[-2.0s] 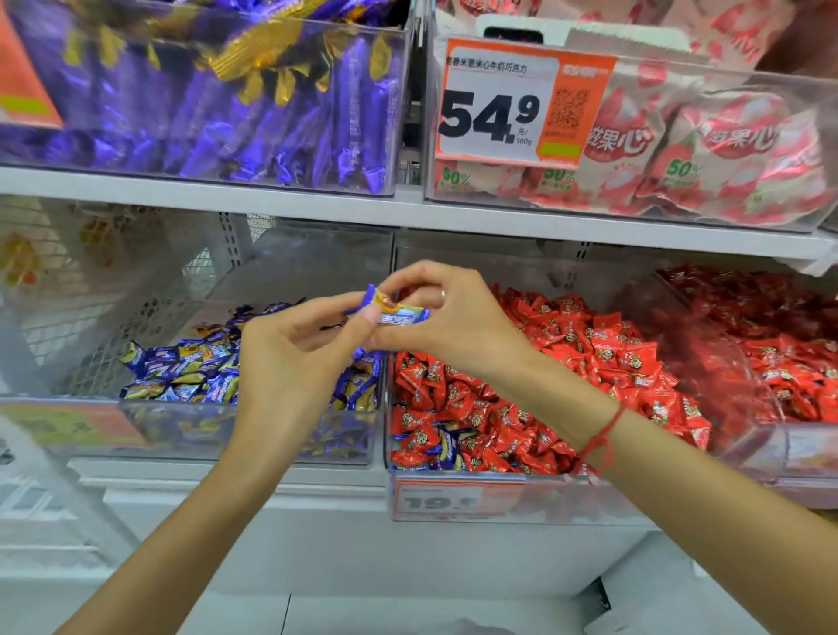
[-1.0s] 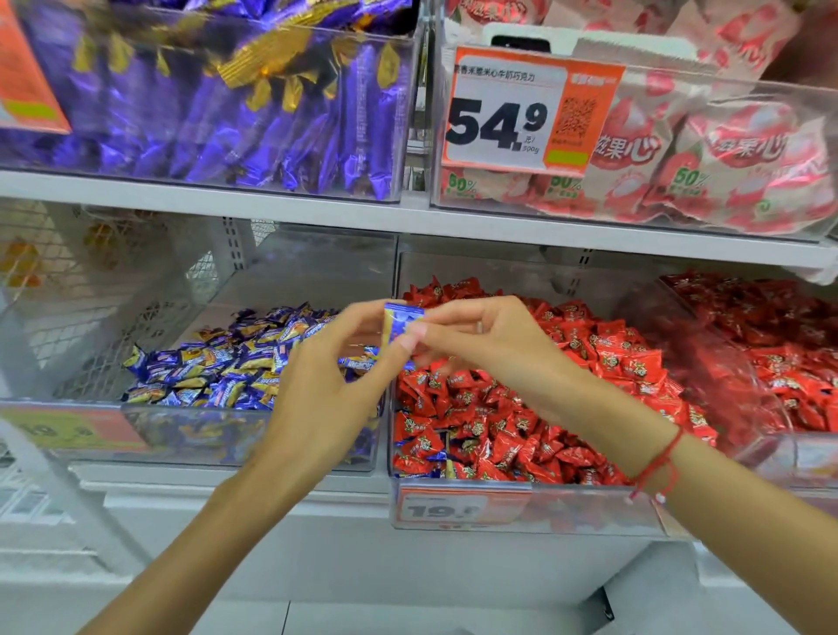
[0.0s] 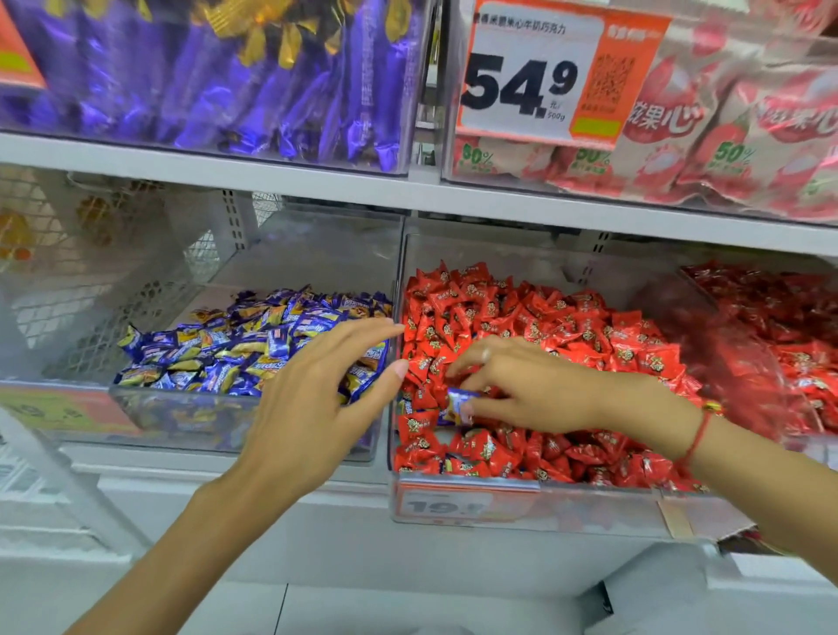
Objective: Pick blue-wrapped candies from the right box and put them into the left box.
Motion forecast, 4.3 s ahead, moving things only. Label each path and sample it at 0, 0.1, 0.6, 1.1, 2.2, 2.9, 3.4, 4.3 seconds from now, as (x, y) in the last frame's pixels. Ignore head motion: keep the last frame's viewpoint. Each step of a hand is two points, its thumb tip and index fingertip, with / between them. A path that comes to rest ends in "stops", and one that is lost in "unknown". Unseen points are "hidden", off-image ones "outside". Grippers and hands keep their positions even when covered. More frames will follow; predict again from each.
blue-wrapped candy: (458, 405) (463, 370) (360, 318) (384, 336) (378, 315) (335, 330) (316, 326) (324, 343)
blue-wrapped candy: hidden hidden hidden (419, 426) (404, 319) (360, 318) (347, 314) (360, 330)
left hand: (403, 365)/(406, 321) (410, 361)/(414, 310) (358, 331)/(361, 322) (379, 338)/(383, 335) (384, 318)/(395, 288) (377, 341)/(352, 297) (361, 335)/(339, 291) (368, 357)/(350, 311)
right hand: (453, 406)/(456, 411) (463, 379)/(452, 387) (422, 401)/(413, 411) (468, 439)/(442, 459) (417, 331)/(409, 319) (424, 429)/(391, 407) (456, 397)/(455, 403) (452, 434)/(448, 394)

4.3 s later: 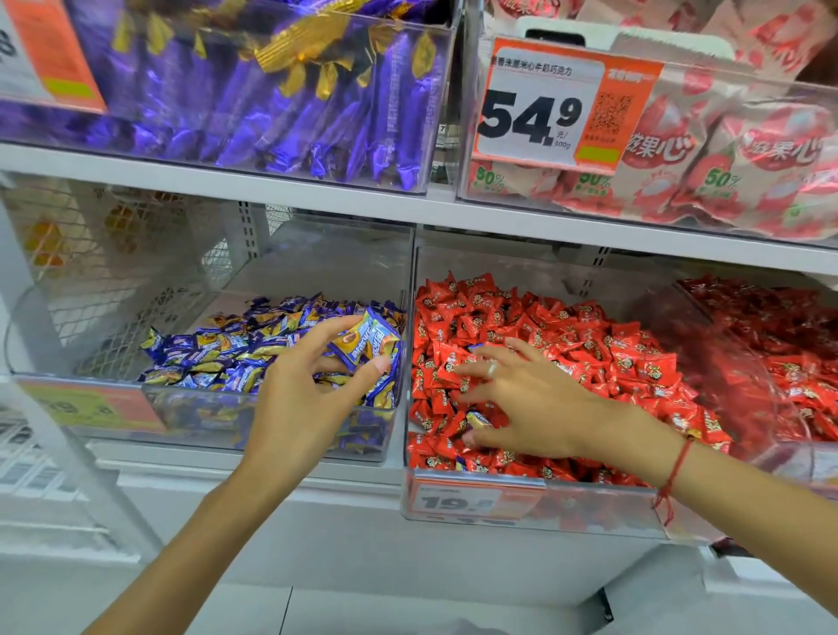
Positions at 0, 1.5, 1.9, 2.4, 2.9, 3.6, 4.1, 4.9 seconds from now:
blue-wrapped candy: hidden (475, 352) (496, 316) (337, 324) (344, 330) (343, 320) hidden hidden
left hand: (384, 361)/(370, 317) (424, 370)/(430, 323) (476, 333)/(470, 291) (354, 328)/(356, 302) (361, 335)/(364, 312) (367, 319)/(376, 293) (395, 332)/(391, 312) (524, 395)/(539, 358)
right hand: (460, 435)/(456, 398) (481, 355)/(487, 342) (491, 336)/(494, 343) (507, 353)/(478, 342) (494, 357)/(489, 349) (497, 325)/(482, 316) (469, 359)/(479, 324) (572, 371)/(561, 336)

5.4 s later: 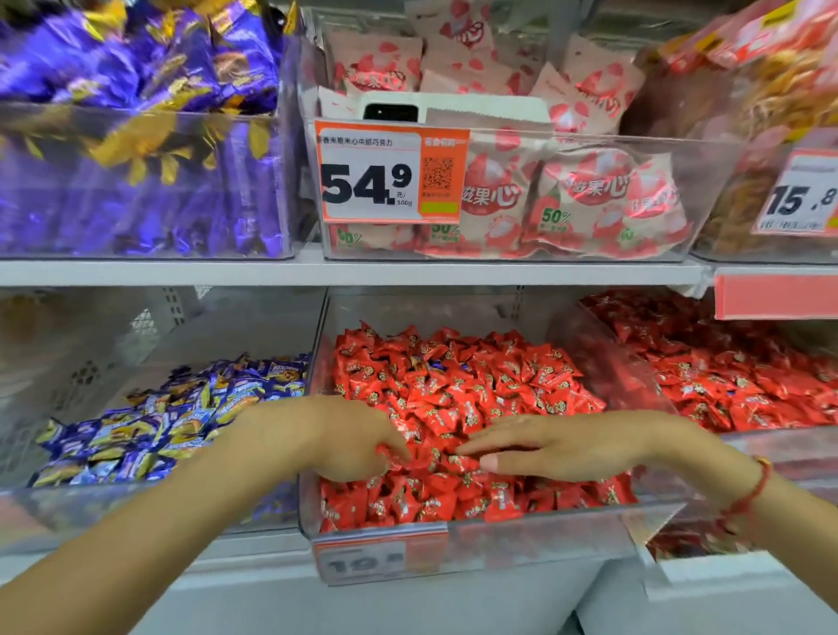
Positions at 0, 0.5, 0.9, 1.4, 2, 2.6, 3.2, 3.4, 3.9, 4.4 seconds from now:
clear bin of red candies: (471, 435) (471, 435) (471, 435) (471, 435) (471, 446) (473, 459) (473, 469) stops
blue-wrapped candy: hidden hidden (436, 382) (436, 382) (436, 382) (436, 382) (436, 382) (443, 390) (477, 389) hidden
left hand: (389, 454)/(416, 446) (423, 355)/(417, 331) (424, 422)/(439, 403) (399, 483)/(422, 460) (443, 549)/(412, 529) (465, 590)/(432, 540) (419, 405)/(425, 390) (394, 399)/(403, 377) (374, 385)/(386, 368) (311, 404)/(317, 388)

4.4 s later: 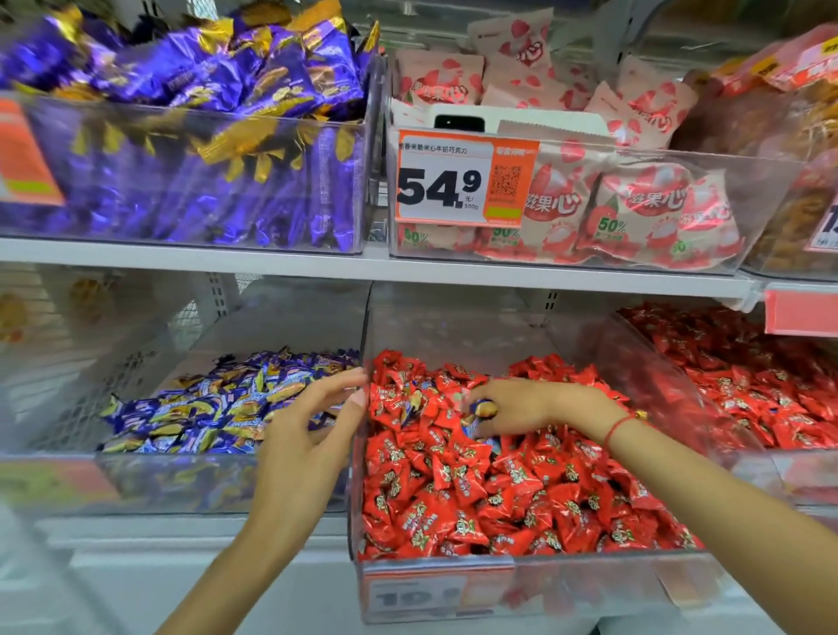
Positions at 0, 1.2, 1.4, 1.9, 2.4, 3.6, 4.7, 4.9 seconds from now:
blue-wrapped candy: (481, 414) (315, 350) hidden hidden hidden hidden hidden hidden
blue-wrapped candy: (412, 406) (412, 406) (412, 406) (454, 362) hidden (469, 371) hidden hidden
blue-wrapped candy: hidden hidden (455, 439) (455, 439) (486, 428) (403, 395) hidden hidden
left hand: (368, 393)/(376, 378) (282, 342)/(284, 334) (282, 356)/(292, 339) (362, 403)/(391, 389) (358, 403)/(389, 387) (389, 383)/(393, 361) (365, 393)/(379, 362) (364, 392)/(378, 363)
right hand: (466, 433)/(474, 426) (331, 349)/(301, 332) (362, 356)/(327, 340) (449, 354)/(451, 374) (488, 453)/(474, 434) (445, 389)/(435, 406) (439, 383)/(424, 375) (429, 384)/(418, 376)

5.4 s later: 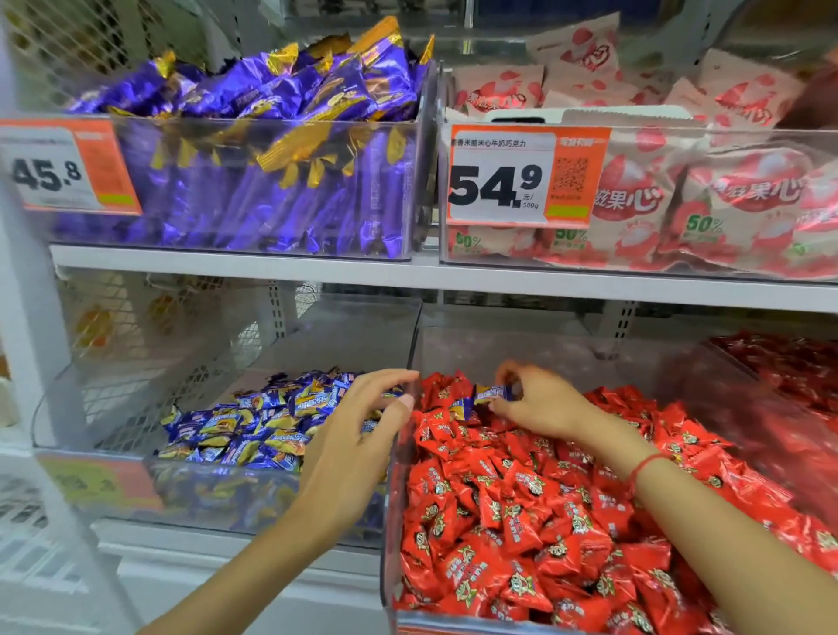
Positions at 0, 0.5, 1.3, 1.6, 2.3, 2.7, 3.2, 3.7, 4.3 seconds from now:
blue-wrapped candy: (491, 393) (477, 386) (446, 369) (438, 359) hidden hidden hidden hidden hidden
blue-wrapped candy: (462, 410) (445, 415) (412, 352) (406, 347) hidden hidden hidden hidden hidden
blue-wrapped candy: hidden hidden hidden hidden hidden (584, 438) (500, 365) (457, 359) (460, 363)
left hand: (408, 404)/(425, 374) (395, 388)/(418, 372) (440, 362)/(447, 363) (428, 358)/(434, 359) (364, 357)/(349, 342) (483, 387)/(507, 380) (514, 372)/(499, 331) (474, 366)/(490, 348) (481, 371)/(500, 347)
right hand: (484, 402)/(494, 392) (449, 427)/(444, 409) (434, 387)/(438, 353) (451, 376)/(439, 341) (515, 378)/(502, 371) (582, 439)/(567, 426) (520, 376)/(529, 356) (618, 400)/(604, 397) (566, 428)/(600, 404)

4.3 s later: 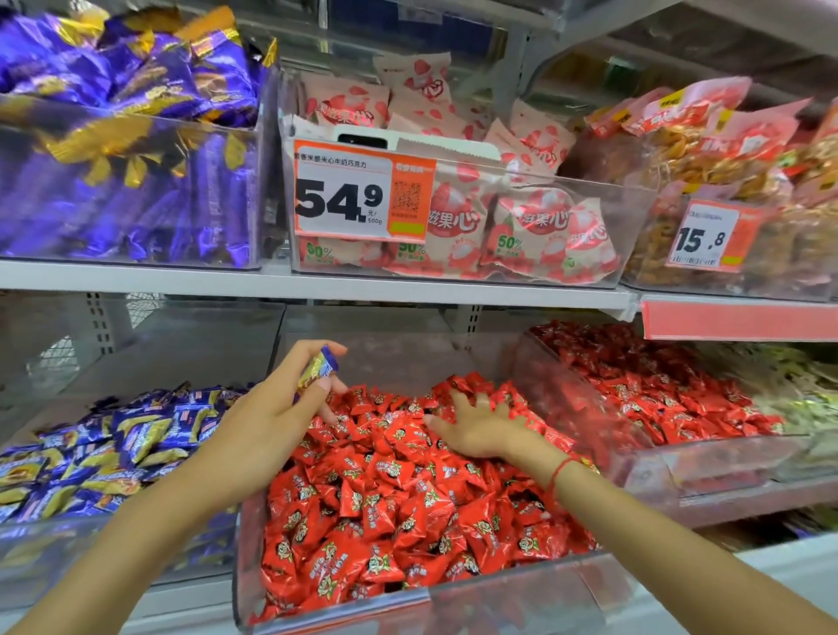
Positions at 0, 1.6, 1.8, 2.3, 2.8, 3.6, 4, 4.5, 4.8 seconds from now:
blue-wrapped candy: (317, 369) (313, 368) (315, 369) (303, 380) (305, 390) (303, 388) (304, 390) (309, 388) (310, 388)
blue-wrapped candy: hidden (368, 411) (367, 406) (315, 360) (324, 374) stops
blue-wrapped candy: hidden hidden hidden hidden hidden hidden (431, 403) (330, 372) (336, 377)
left hand: (337, 375)/(355, 351) (332, 373)/(350, 347) (331, 374)/(345, 355) (343, 360)/(336, 369) (350, 376)/(350, 380) (347, 380)/(348, 358) (350, 382)/(350, 375) stops
right hand: (424, 416)/(452, 391) (401, 398)/(388, 410) (368, 414)/(373, 398) (336, 397)/(338, 373) (444, 422)/(480, 413) (468, 438)/(459, 426) (430, 400)/(432, 408) (351, 366)/(339, 377) (478, 420)/(483, 416)

